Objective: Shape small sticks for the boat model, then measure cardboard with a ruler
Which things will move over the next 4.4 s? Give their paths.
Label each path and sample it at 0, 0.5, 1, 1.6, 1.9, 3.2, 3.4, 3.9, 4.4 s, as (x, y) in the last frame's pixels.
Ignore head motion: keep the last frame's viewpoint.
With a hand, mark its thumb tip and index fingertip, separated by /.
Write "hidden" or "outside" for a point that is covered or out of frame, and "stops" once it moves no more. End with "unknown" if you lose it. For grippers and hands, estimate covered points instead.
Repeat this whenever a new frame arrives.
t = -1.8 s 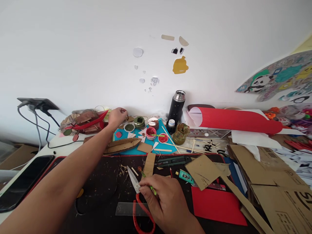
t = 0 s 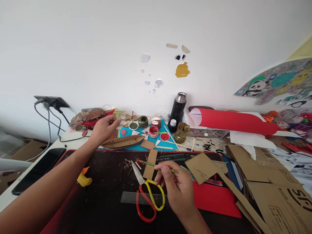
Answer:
green-handled paintbrush: (158, 167) (164, 161) (163, 162) (165, 161) (164, 160) (163, 160) (160, 159) (160, 159) (163, 159)
right hand: (163, 165)/(154, 171) (173, 158)/(164, 162) (173, 158)/(163, 162) (177, 158)/(166, 162) (177, 160)/(165, 164) (176, 160)/(165, 163) (174, 160)/(163, 164) (174, 160)/(163, 163) (176, 158)/(164, 162)

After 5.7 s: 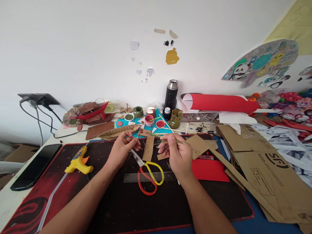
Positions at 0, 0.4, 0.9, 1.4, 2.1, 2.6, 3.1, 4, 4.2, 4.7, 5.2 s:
small wooden stick, partly painted brown: (138, 133) (138, 134) (139, 136) (138, 136) (137, 135) (137, 132) (138, 132) (139, 140) (140, 140) (139, 141) (137, 139)
left hand: (140, 138)/(132, 137) (141, 139)/(132, 138) (142, 140)/(132, 138) (141, 140)/(132, 137) (141, 139)/(131, 138) (137, 136)/(132, 135) (138, 136)/(134, 134) (139, 142)/(141, 142) (139, 143)/(142, 142) (138, 142)/(141, 139) (136, 140)/(133, 133)
right hand: (170, 134)/(160, 140) (169, 134)/(160, 141) (166, 135)/(157, 141) (166, 135)/(157, 141) (165, 135)/(156, 142) (170, 133)/(161, 139) (170, 133)/(160, 140) (166, 135)/(158, 141) (166, 135)/(158, 141) (167, 135)/(159, 141) (163, 136)/(155, 144)

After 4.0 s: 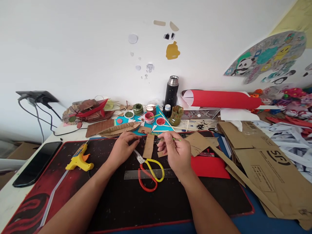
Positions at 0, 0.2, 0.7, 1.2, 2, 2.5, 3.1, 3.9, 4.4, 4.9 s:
small wooden stick, partly painted brown: (139, 138) (140, 137) (139, 138) (137, 136) (136, 135) (136, 135) (136, 135) (134, 130) stops
left hand: (139, 140)/(141, 139) (139, 140)/(142, 139) (138, 140)/(141, 137) (136, 137)/(133, 131) (136, 138)/(132, 130) (135, 137)/(133, 130) (135, 137)/(133, 130) (133, 132)/(129, 129) (134, 133)/(131, 131) (135, 134)/(132, 131)

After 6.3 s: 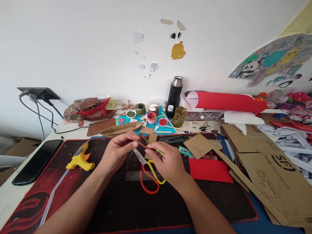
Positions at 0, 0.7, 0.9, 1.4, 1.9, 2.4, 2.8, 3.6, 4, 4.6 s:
green-handled paintbrush: (153, 146) (154, 148) (154, 148) (155, 150) (154, 154) (163, 145) (164, 142) (161, 141) (162, 141) (166, 139)
small wooden stick, partly painted brown: (142, 144) (144, 148) (144, 149) (139, 151) (133, 156) (130, 139) (135, 135) (136, 139) (137, 138) (136, 140)
left hand: (139, 143)/(136, 139) (144, 150)/(143, 142) (147, 151)/(145, 146) (146, 152)/(145, 149) (142, 160)/(142, 159) (136, 146)/(134, 148) (140, 140)/(136, 143) (141, 144)/(137, 147) stops
right hand: (147, 148)/(144, 149) (148, 149)/(145, 150) (147, 149)/(144, 151) (146, 151)/(144, 152) (138, 160)/(140, 156) (159, 142)/(153, 147) (174, 139)/(164, 146) (170, 139)/(161, 146) (173, 137)/(163, 145) (176, 135)/(166, 143)

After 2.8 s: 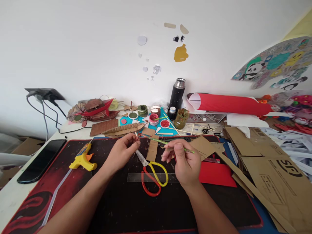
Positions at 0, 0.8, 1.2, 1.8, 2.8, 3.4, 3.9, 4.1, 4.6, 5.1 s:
left hand: (142, 142)/(139, 144) (143, 145)/(139, 148) (144, 144)/(140, 147) (143, 145)/(141, 148) (136, 135)/(139, 132) (134, 134)/(131, 132) (139, 136)/(135, 134) stops

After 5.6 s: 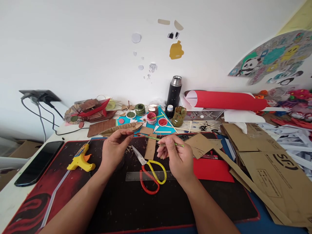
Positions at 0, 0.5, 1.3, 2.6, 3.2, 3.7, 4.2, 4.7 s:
right hand: (168, 136)/(159, 144) (168, 135)/(160, 144) (168, 135)/(160, 142) (168, 136)/(159, 143) (166, 136)/(158, 144) (165, 136)/(157, 144) (164, 136)/(157, 144) (161, 138)/(156, 145)

